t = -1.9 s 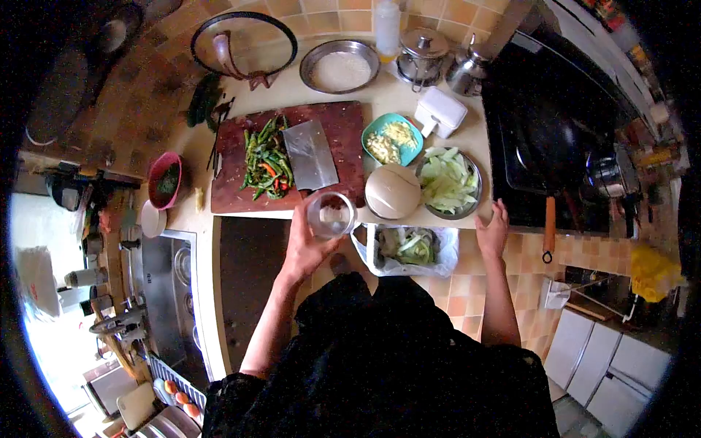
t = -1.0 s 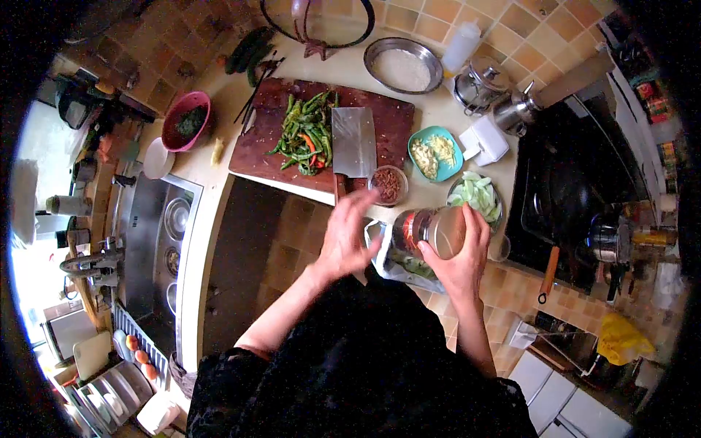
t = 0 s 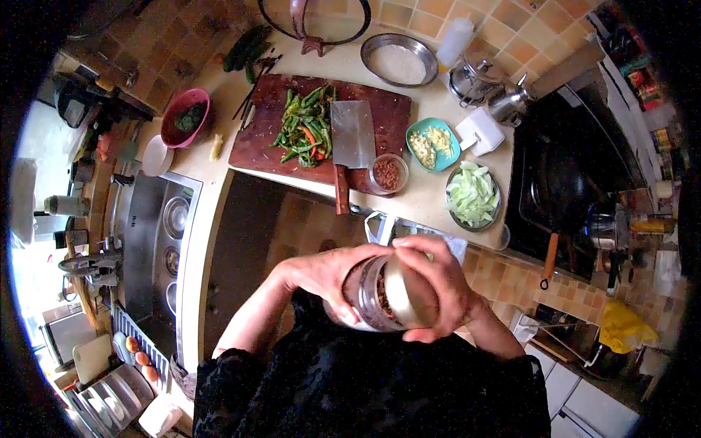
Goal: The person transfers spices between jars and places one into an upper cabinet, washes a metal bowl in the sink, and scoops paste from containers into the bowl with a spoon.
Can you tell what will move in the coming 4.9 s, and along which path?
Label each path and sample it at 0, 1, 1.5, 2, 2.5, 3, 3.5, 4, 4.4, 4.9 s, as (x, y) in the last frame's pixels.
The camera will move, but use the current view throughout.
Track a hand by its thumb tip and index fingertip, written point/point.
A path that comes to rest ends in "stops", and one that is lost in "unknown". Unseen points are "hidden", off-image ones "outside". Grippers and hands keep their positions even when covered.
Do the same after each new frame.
large clear jar of star anise: (370, 291) (325, 339) (216, 297) (219, 305) (191, 316) (233, 297) (291, 256) (313, 239) (323, 239) (346, 231)
round gold jar lid: (409, 291) hidden hidden hidden hidden (416, 205) stops
small clear plastic spice jar: (388, 174) (377, 178) (316, 271) (326, 261) (288, 272) (298, 273) (333, 245) (349, 232) (360, 235) (373, 228)
left hand: (353, 327)/(394, 254) (326, 382)/(291, 284) (173, 260)/(200, 238) (211, 325)/(207, 267) (219, 363)/(166, 292) (246, 319)/(200, 275) (288, 286)/(292, 226) (305, 277)/(313, 206) (314, 273)/(323, 207) (331, 268)/(350, 196)
right hand: (401, 340)/(402, 250) (359, 198)/(398, 159) (274, 285)/(337, 241) (304, 278)/(331, 241) (272, 283)/(276, 257) (302, 290)/(289, 247) (337, 263)/(341, 217) (354, 254)/(366, 205) (360, 257)/(372, 209) (373, 251)/(388, 200)

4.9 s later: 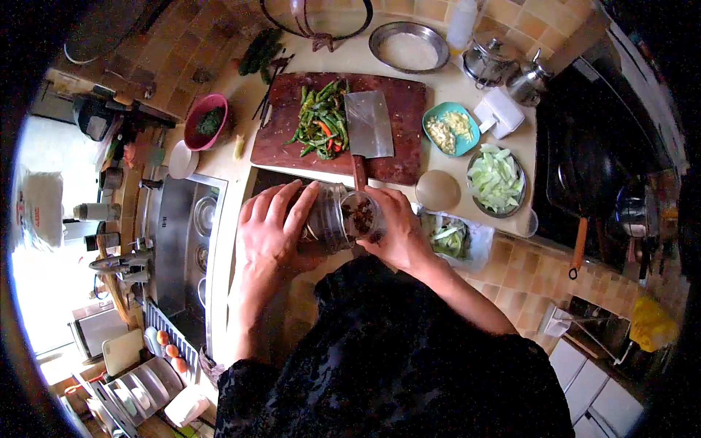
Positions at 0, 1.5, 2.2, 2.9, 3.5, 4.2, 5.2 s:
large clear jar of star anise: (321, 218) (324, 222) (324, 222) (333, 218) (339, 220) (330, 200) (206, 150)
small clear plastic spice jar: (361, 216) (368, 217) (367, 215) (375, 214) (379, 215) (398, 202) (272, 221)
left hand: (313, 255)/(316, 184) (313, 247)/(317, 183) (314, 256)/(314, 181) (323, 249)/(328, 175) (329, 252)/(339, 178) (347, 248)/(293, 170) (206, 166)/(174, 159)
right hand: (363, 238)/(372, 186) (365, 241)/(376, 190) (363, 237)/(376, 184) (374, 237)/(385, 186) (380, 235)/(389, 185) (382, 226)/(410, 176) (264, 240)/(281, 204)

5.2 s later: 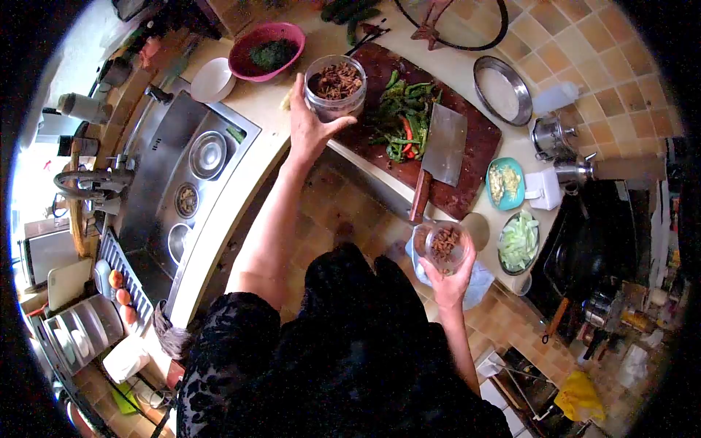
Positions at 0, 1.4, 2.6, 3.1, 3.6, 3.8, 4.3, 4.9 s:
large clear jar of star anise: (335, 90) (478, 123) stops
small clear plastic spice jar: (442, 244) (288, 318) (304, 343) (313, 359) (331, 362) (339, 358) (338, 331) (358, 302)
loose star anise piece: hidden hidden (294, 226) (294, 226) (308, 225) hidden hidden hidden
loose star anise piece: hidden hidden (283, 235) (283, 235) (283, 235) (309, 233) hidden hidden
left hand: (353, 118)/(298, 76) (273, 323)/(278, 306) (288, 349)/(287, 341) (297, 371)/(294, 365) (320, 366)/(318, 362) (327, 359)/(326, 354) (328, 337)/(329, 331) (351, 307)/(348, 301)
right hand: (419, 260)/(464, 231) (305, 273)/(303, 270) (319, 225)/(318, 218) (330, 266)/(328, 263) (309, 238)/(307, 234) (312, 242)/(310, 238) (334, 260)/(330, 255) (385, 274)/(382, 270)

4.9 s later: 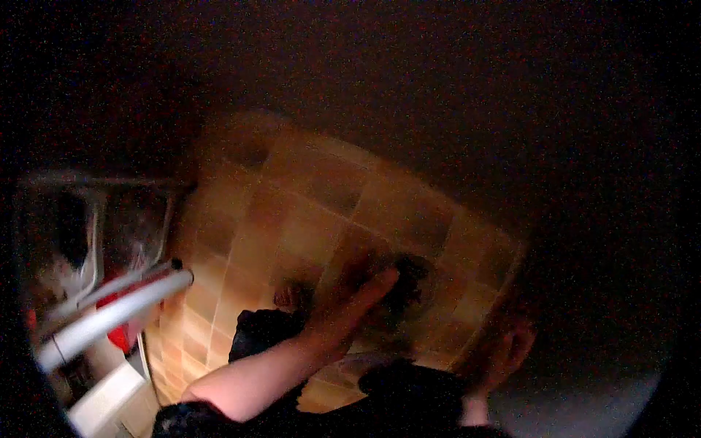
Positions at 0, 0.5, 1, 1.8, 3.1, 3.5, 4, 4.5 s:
small clear plastic spice jar: (401, 289) (371, 354) hidden hidden hidden hidden hidden hidden
left hand: (397, 276)/(379, 254) (351, 359)/(353, 335) unknown
right hand: (477, 334)/(484, 323) (375, 363)/(391, 345) unknown

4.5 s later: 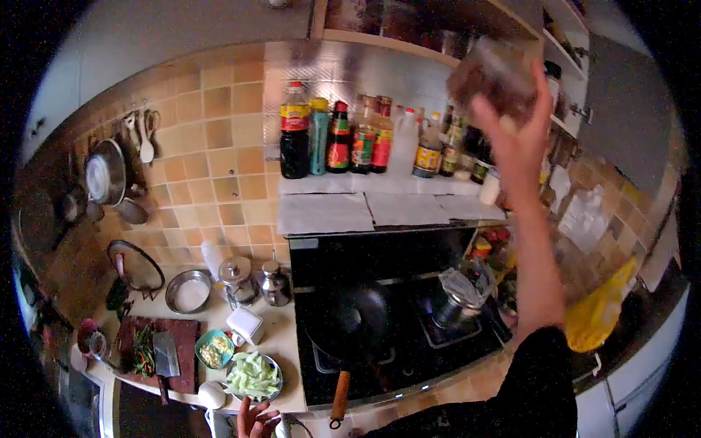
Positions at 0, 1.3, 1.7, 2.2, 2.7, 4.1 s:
large clear jar of star anise: (105, 348) (105, 348) (106, 360) (99, 369) (186, 431) (526, 422)
round gold jar lid: (211, 395) (211, 395) (211, 395) (206, 412) (190, 427) (548, 414)
left hand: (257, 420)/(245, 399) (161, 420)/(150, 424) (121, 364)/(98, 364) (111, 376)/(91, 372) outside/(176, 415) outside/(528, 397)
right hand: (472, 101)/(530, 64) (369, 432)/(373, 408) outside/(204, 411) (210, 426)/(202, 401) outside/(184, 408) (539, 437)/(554, 389)

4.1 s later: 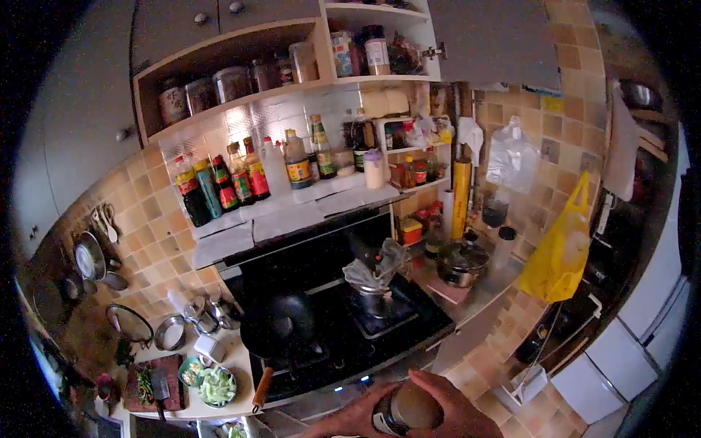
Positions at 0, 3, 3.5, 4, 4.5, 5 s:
gray cabinet door: (493, 42) (493, 42) (493, 42) (438, 49) (368, 69) hidden

